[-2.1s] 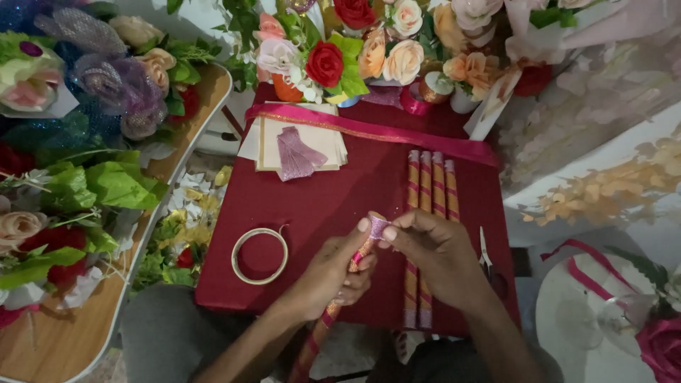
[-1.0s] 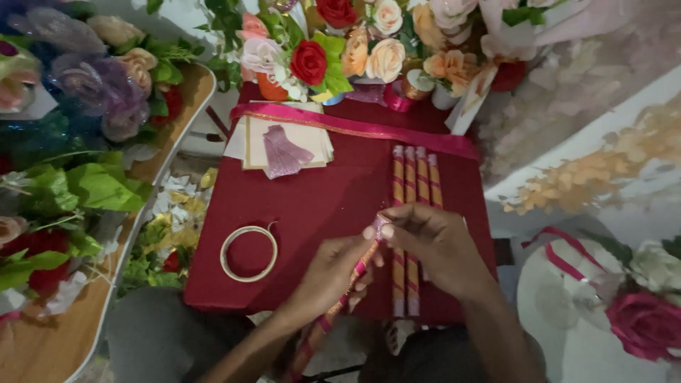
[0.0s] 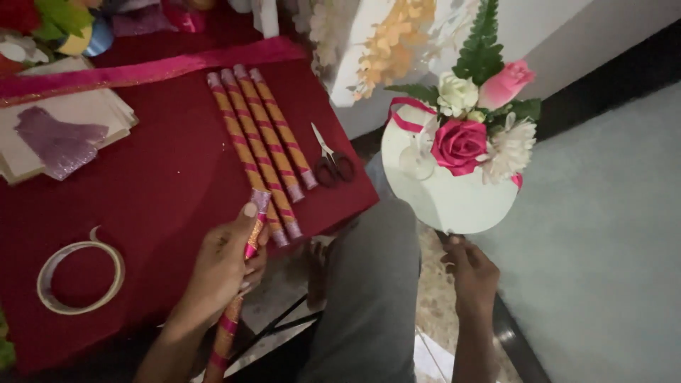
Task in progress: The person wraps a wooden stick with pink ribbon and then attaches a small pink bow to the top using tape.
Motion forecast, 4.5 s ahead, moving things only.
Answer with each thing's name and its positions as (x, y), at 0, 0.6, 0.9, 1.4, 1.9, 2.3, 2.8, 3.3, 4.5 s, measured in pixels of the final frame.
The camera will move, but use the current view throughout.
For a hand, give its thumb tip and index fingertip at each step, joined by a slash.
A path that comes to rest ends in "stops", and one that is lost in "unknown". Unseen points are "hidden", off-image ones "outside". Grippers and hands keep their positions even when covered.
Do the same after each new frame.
orange glitter stick with pink ribbon: (234, 303) (235, 309) (232, 308) (215, 304) (183, 303) (185, 303) (189, 303) (192, 302) (155, 260)
left hand: (251, 206)/(259, 250) (255, 219)/(264, 251) (254, 208)/(261, 248) (224, 200)/(238, 240) (181, 198)/(204, 234) (186, 198)/(209, 234) (190, 198)/(220, 231) (198, 199)/(220, 238) (13, 163)/(73, 181)
right hand: (453, 240)/(447, 243) (450, 233)/(443, 241) (447, 244)/(441, 253) (312, 214)/(314, 218) (196, 188)/(201, 205) (197, 185)/(200, 199) (199, 185)/(201, 196) (210, 191)/(198, 184) (224, 323)/(218, 314)

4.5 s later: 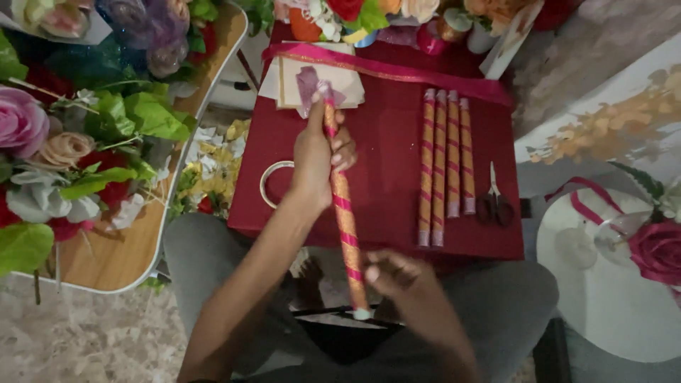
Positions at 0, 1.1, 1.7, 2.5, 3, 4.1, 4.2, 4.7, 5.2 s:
orange glitter stick with pink ribbon: (342, 200) (410, 166) (407, 171) stops
roll of tape: (281, 185) (287, 185) (330, 231) (451, 319) (489, 342) outside outside outside outside
black-handled scissors: (494, 196) (494, 196) (494, 195) (534, 312) (555, 338) outside outside (648, 375) (651, 373)
left hand: (322, 97)/(342, 123) (321, 213)/(285, 158) (337, 249)/(342, 206) (460, 334)/(463, 299) (504, 361)/(496, 321) outside outside (627, 368)/outside (625, 366)/(615, 380)
right hand: (365, 272)/(357, 264) (407, 217)/(415, 225) (477, 211)/(491, 211) (494, 319)/(502, 317) (524, 318)/(520, 336) outside outside (626, 358)/(618, 368) (625, 353)/(620, 362)

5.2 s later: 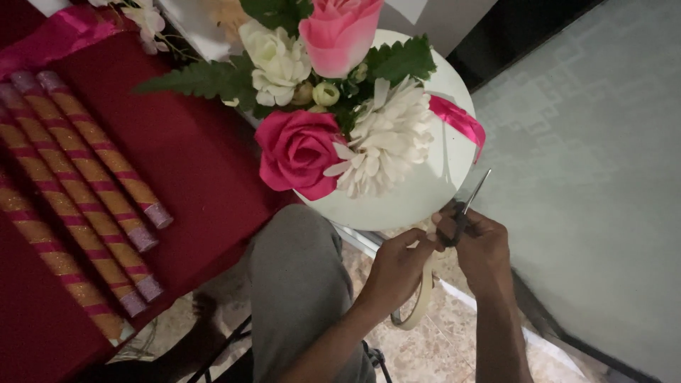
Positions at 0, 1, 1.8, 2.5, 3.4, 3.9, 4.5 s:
black-handled scissors: (464, 213) (450, 206) (487, 242) (488, 240) (487, 236) (507, 240) (451, 207)
right hand: (434, 215)/(437, 223) (430, 214)/(441, 214) (480, 262)/(513, 266) (479, 253)/(524, 247) (477, 250)/(525, 239) (508, 251)/(540, 243) (447, 223)/(460, 211)

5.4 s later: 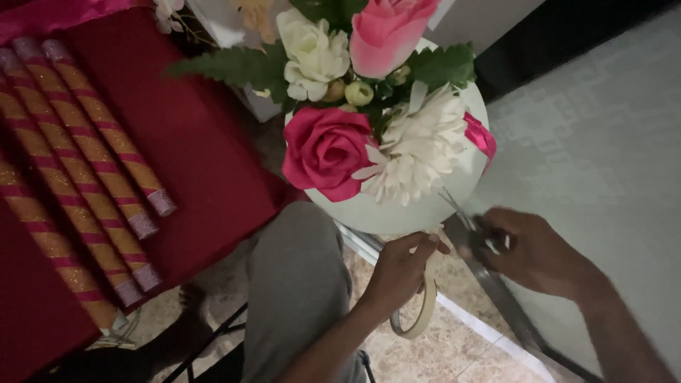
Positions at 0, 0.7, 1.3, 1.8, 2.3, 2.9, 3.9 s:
black-handled scissors: (471, 226) (487, 258) (486, 252) (496, 256) (464, 220) (443, 216) (485, 268)
right hand: (476, 247)/(483, 246) (477, 271)/(518, 267) (475, 266)/(522, 261) (489, 273)/(535, 263) (463, 237)/(494, 238) (442, 228)/(468, 230) (476, 273)/(516, 275)

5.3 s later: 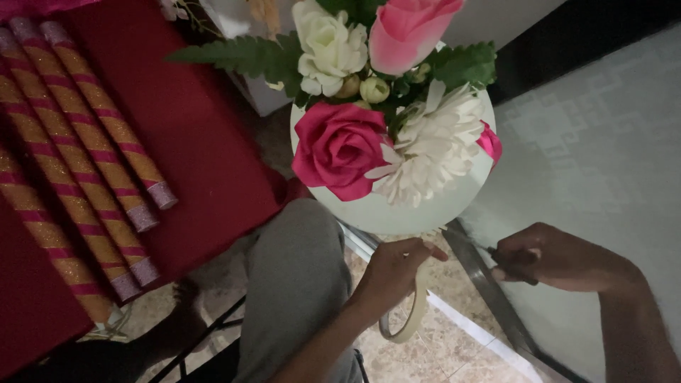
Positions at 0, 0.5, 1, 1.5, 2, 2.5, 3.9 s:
black-handled scissors: (500, 259) (471, 227) (444, 221) (454, 231) (477, 269) (474, 265) (475, 228)
right hand: (487, 274)/(536, 266) (471, 241)/(496, 246) (436, 235)/(458, 224) (454, 247)/(473, 252) (468, 280)/(512, 283) (469, 273)/(508, 266) (469, 240)/(516, 240)

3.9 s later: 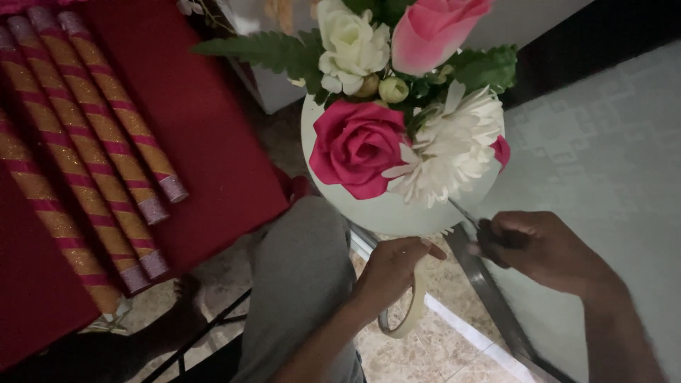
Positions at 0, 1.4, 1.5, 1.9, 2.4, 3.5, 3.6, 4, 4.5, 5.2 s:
black-handled scissors: (482, 231) (481, 278) (479, 277) (471, 272) (470, 269) (465, 229) (448, 228) (431, 228) (431, 222) (467, 275)
left hand: (426, 243)/(445, 260) (422, 245)/(442, 261) (423, 244)/(443, 260) (423, 245)/(440, 263) (424, 244)/(440, 263) (413, 245)/(434, 261) (415, 244)/(435, 261) (419, 242)/(423, 264) (417, 246)/(426, 266) (400, 270)/(436, 267)
right hand: (476, 243)/(524, 244) (463, 291)/(514, 288) (467, 294)/(507, 302) (458, 286)/(507, 281) (460, 283)/(505, 279) (463, 246)/(487, 247) (446, 239)/(475, 247) (426, 239)/(449, 231) (428, 238)/(452, 231) (454, 289)/(500, 283)

